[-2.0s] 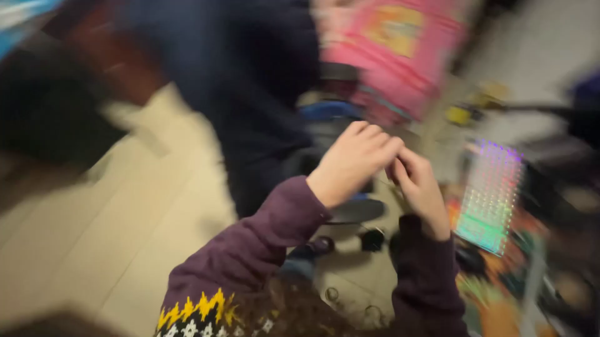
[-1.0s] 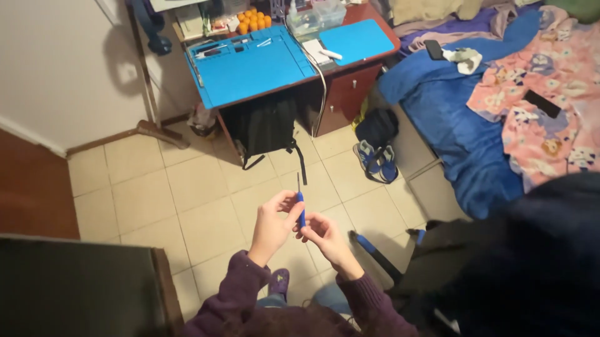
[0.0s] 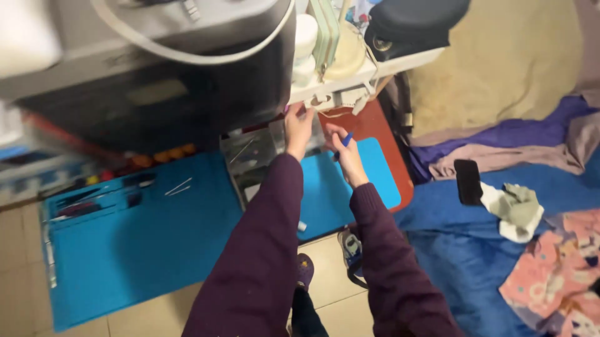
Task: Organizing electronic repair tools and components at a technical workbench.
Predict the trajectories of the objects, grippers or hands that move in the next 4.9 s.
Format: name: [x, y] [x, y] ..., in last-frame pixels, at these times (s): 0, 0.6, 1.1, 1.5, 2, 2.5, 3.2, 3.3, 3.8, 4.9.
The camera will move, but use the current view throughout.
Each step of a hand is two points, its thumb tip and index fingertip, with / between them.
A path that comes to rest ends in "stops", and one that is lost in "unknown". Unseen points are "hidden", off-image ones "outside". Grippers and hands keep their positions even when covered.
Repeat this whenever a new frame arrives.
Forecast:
small blue screwdriver: [346, 139] [347, 121] [352, 133] [364, 175] [297, 198] [239, 218] [230, 212] [231, 213] [200, 241] [170, 221]
clear case of blue screwdrivers: hidden hidden [303, 137] [298, 190] [239, 222] [210, 225] [208, 220] [209, 221] [189, 222] [186, 221]
pale turquoise rounded case: hidden hidden [330, 130] [348, 176] [335, 171] [334, 178] stops
left hand: [311, 108]/[306, 100] [303, 100]/[297, 104] [308, 158]/[301, 152] [293, 207]/[281, 202] [232, 250]/[224, 242] [197, 248]/[181, 237] [194, 245]/[181, 234] [193, 246]/[180, 234] [155, 239]/[148, 224] [131, 238]/[139, 226]
right hand: [334, 134]/[328, 126] [336, 114]/[330, 106] [343, 132]/[342, 131] [359, 170]/[355, 171] [323, 175]/[323, 178] [229, 217]/[233, 228] [220, 211]/[228, 229] [222, 210]/[228, 228] [201, 222]/[197, 233] [166, 225]/[174, 223]

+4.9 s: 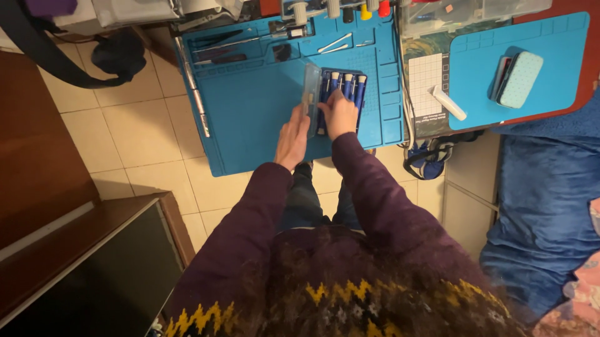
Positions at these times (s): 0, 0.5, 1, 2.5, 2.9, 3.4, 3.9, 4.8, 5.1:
clear case of blue screwdrivers: [339, 103] [343, 102] [337, 103] outside stops
pale turquoise rounded case: [520, 80] [520, 80] [520, 80] [520, 80] [510, 80] [543, 83] [564, 80] stops
clear hinged box with black label: [502, 78] [502, 78] [502, 78] [502, 78] [503, 72] [531, 82] [577, 73] [487, 135] [434, 145]
left hand: [305, 116]/[303, 102] [341, 129]/[336, 110] [334, 121]/[319, 101] [480, 105]/[466, 92] [497, 91]/[496, 82] [511, 105]/[514, 60] [565, 103]/[594, 39] [442, 146]/[436, 134] [397, 154]/[391, 151]
right hand: [319, 104]/[330, 104] [389, 111]/[376, 119] [352, 115]/[361, 114] [552, 17]/[583, 3] [498, 89]/[504, 83] [553, 79]/[562, 70] [564, 89]/[546, 84] [455, 158]/[531, 115] [401, 162]/[467, 129]

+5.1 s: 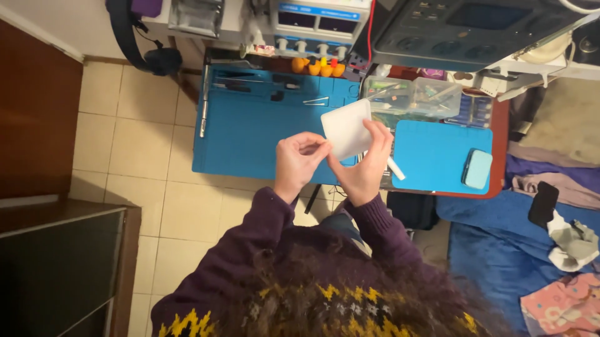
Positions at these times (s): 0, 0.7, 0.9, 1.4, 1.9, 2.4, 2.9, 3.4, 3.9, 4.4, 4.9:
clear hinged box with black label: [348, 130] [337, 131] [347, 131] [368, 149] [294, 139] [179, 162] [195, 151] [235, 141] [230, 138] [239, 142] [245, 140]
silver anti-static bag: [196, 16] [196, 16] [196, 16] [196, 16] [196, 16] [195, 11] [188, 101] [212, 152] [201, 149] [220, 148] [232, 145]
left hand: [329, 144]/[327, 143] [309, 143]/[307, 127] [311, 142]/[304, 121] [341, 154]/[354, 152] [278, 151]/[286, 150] [167, 181]/[182, 174] [171, 165]/[197, 157] [193, 156]/[223, 141] [223, 167]/[227, 148] [220, 158]/[228, 151] [237, 153]/[234, 143]
right hand: [331, 149]/[367, 120] [377, 152]/[357, 128] [386, 154]/[368, 133] [398, 172]/[382, 156] [337, 142]/[326, 137] [201, 41]/[183, 14] [221, 100]/[212, 99] [243, 163]/[226, 147] [222, 178]/[206, 146] [268, 157]/[265, 129] [284, 145]/[264, 132]

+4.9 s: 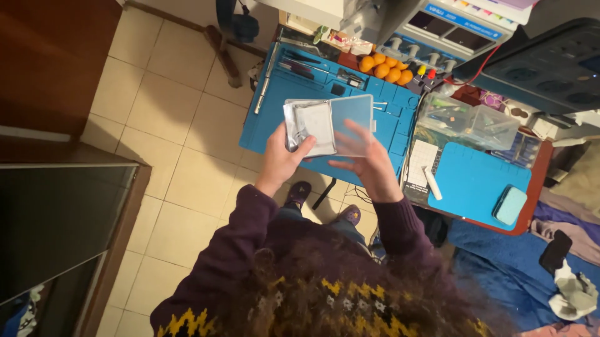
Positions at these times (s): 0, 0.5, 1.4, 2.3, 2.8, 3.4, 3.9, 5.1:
clear hinged box with black label: [332, 126] [359, 133] [363, 134] [369, 137] [350, 138] [352, 137] [371, 136] [382, 135]
silver anti-static bag: [310, 127] [339, 133] [341, 137] [352, 149] [373, 141] [367, 141] hidden hidden
left hand: [313, 136]/[308, 125] [324, 136]/[322, 130] [331, 147]/[329, 137] [340, 145]/[339, 137] [331, 141]/[330, 137] [335, 136]/[333, 131] [372, 161]/[375, 125] [378, 168]/[370, 120]
right hand: [370, 140]/[346, 122] [362, 154]/[369, 131] [341, 148]/[360, 135] [361, 147]/[363, 149] [377, 141]/[395, 134] [376, 136]/[375, 134] [386, 137]/[382, 124] [387, 137]/[388, 125]

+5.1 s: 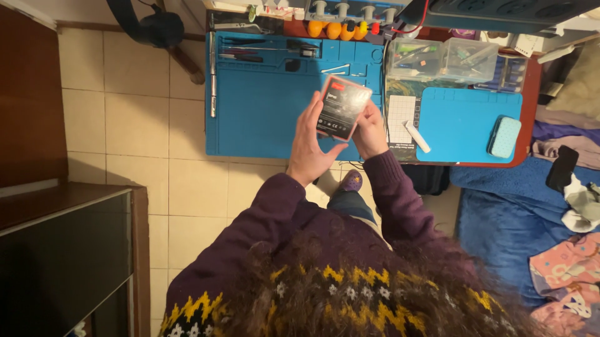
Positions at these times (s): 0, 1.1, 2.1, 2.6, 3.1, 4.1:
clear hinged box with black label: [342, 109] [334, 99] stops
silver anti-static bag: hidden [363, 122] [372, 112] [379, 132] [387, 110] [374, 112]
left hand: [346, 147]/[319, 101] [353, 136]/[347, 109] [334, 144]/[334, 121] [365, 143]/[365, 135] [360, 118]/[351, 125] [349, 115]/[350, 114]
right hand: [351, 108]/[348, 94] [391, 116]/[377, 105] [424, 103]/[416, 102] [413, 93]/[407, 95] [365, 127]/[376, 114] [394, 103]/[422, 62]

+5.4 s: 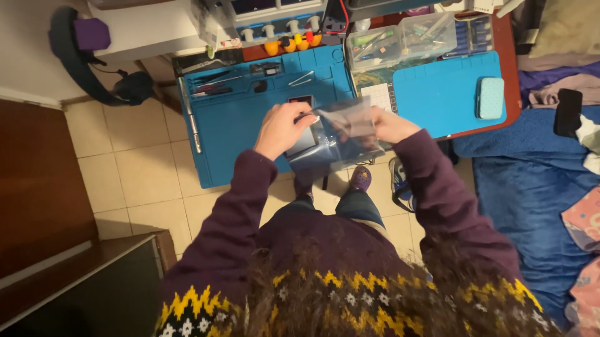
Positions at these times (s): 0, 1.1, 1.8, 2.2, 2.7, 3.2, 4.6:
clear hinged box with black label: [302, 103] [302, 103] [302, 103] [302, 103] [302, 103] [299, 111] [316, 99]
silver anti-static bag: [333, 138] [291, 145] [293, 138] [240, 144] [233, 143] [234, 149] [234, 149]
small silver display panel: [302, 140] hidden [281, 141] [325, 120] [350, 117] [359, 129] [331, 106]
left hand: [315, 115]/[310, 116] [268, 139]/[258, 124] [256, 119]/[258, 135] [201, 136]/[212, 148] [214, 150]/[181, 152] [321, 127]/[287, 102] [314, 126]/[315, 109]
right hand: [366, 141]/[340, 136] [324, 114]/[303, 124] [303, 119]/[294, 113] [336, 119]/[337, 117] [359, 114]/[359, 111] [363, 120]/[366, 113] [330, 101]/[340, 88]

